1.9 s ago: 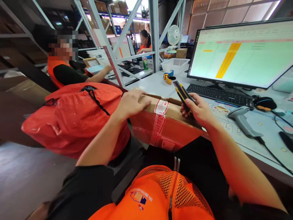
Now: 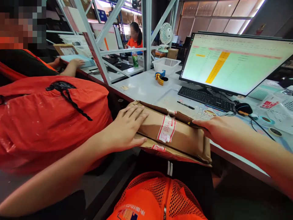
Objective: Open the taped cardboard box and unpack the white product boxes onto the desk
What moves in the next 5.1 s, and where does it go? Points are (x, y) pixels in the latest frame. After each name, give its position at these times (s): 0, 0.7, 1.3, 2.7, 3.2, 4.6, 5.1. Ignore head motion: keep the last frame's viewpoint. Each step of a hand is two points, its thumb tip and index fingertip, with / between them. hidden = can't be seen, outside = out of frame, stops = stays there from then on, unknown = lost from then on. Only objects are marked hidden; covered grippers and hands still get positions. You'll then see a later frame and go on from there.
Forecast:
taped cardboard box: (167, 133) (159, 134) (141, 146) (153, 152) (151, 157) (143, 147) (145, 148)
black and yellow utility knife: (193, 117) (209, 125) (191, 124) (189, 164) (135, 133) (161, 142) (153, 132)
left hand: (144, 137)/(147, 114) (142, 143)/(147, 118) (119, 140)/(132, 123) (129, 135)/(132, 136) (130, 145)/(132, 133) (123, 134)/(127, 126) (130, 129)/(126, 124)

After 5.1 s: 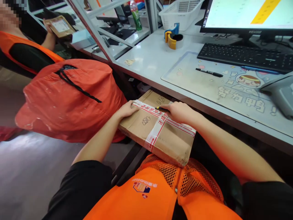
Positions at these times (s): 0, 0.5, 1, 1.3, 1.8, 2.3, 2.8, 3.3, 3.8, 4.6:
black and yellow utility knife: (163, 109) (155, 107) (154, 108) (159, 112) (173, 122) (163, 118) (179, 127) (210, 141) (199, 126) (194, 130)
left hand: (140, 108)/(136, 103) (137, 98)/(134, 101) (136, 99)/(135, 100) (136, 101)/(137, 101) (136, 101)/(139, 100) (135, 104)/(139, 102) (134, 103)/(136, 97) (135, 102)/(137, 101) (169, 123)/(168, 118) (181, 128)/(175, 124)
right hand: (168, 112)/(160, 107) (159, 109)/(151, 106) (159, 110)/(151, 107) (163, 113)/(156, 112) (182, 124)/(173, 121) (168, 119)/(161, 116) (189, 129)/(178, 122) (217, 147)/(206, 135) (201, 131)/(196, 124) (200, 134)/(196, 131)

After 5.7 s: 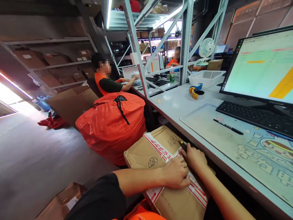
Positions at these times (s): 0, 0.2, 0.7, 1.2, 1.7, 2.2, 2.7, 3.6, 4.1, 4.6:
taped cardboard box: (165, 171) (166, 169) (167, 176) (162, 180) (164, 181) (166, 178) (162, 177) (161, 176) (165, 176) (163, 174)
black and yellow utility knife: (184, 146) (184, 144) (183, 146) (185, 148) (186, 161) (217, 127) (219, 137) (219, 137) (219, 135) (222, 161)
left hand: (190, 180)/(184, 173) (190, 179)/(183, 173) (197, 187)/(186, 175) outside (156, 173)/(157, 157) (156, 176)/(163, 161) (159, 184)/(164, 167) (170, 173)/(172, 153) (170, 182)/(175, 151) (167, 183)/(177, 152)
right hand: (182, 149)/(188, 148) (180, 148)/(187, 148) (179, 149)/(186, 147) (182, 151)/(190, 147) (178, 168)/(186, 156) (217, 129)/(222, 123) (178, 169)/(181, 158) (184, 155)/(184, 154) (219, 137)/(218, 135) unknown

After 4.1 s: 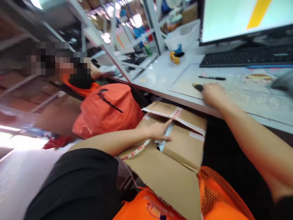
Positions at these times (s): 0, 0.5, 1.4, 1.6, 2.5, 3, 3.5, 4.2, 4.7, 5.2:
taped cardboard box: (165, 139) (163, 139) (165, 138) (164, 138) (165, 136) (162, 142) (161, 142) (159, 139) (157, 141) (161, 142)
black and yellow utility knife: (201, 89) (206, 109) (218, 156) (260, 130) (199, 87) stops
left hand: (170, 141)/(168, 119) (168, 143)/(170, 119) (169, 141)/(172, 115) (170, 142)/(172, 118) (170, 129)/(171, 118) (170, 127)/(170, 127) (171, 130)/(168, 123) (142, 118)/(149, 110) (127, 111)/(132, 102) (132, 110)/(137, 99)

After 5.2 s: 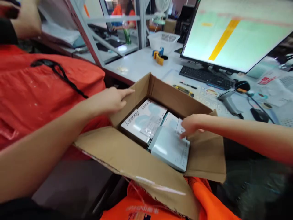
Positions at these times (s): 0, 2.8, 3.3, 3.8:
black and yellow utility knife: (184, 90) (191, 77) (194, 82) (194, 82)
right hand: (179, 141)/(185, 135) (190, 81)/(194, 79) (192, 73)/(191, 77) (164, 123)/(162, 115)

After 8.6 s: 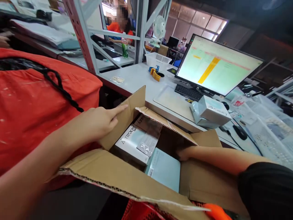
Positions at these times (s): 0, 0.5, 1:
small white printed packet: hidden (183, 158) (189, 84)
right hand: (171, 157)/(173, 151) (180, 159)/(181, 154) (187, 78)/(186, 83)

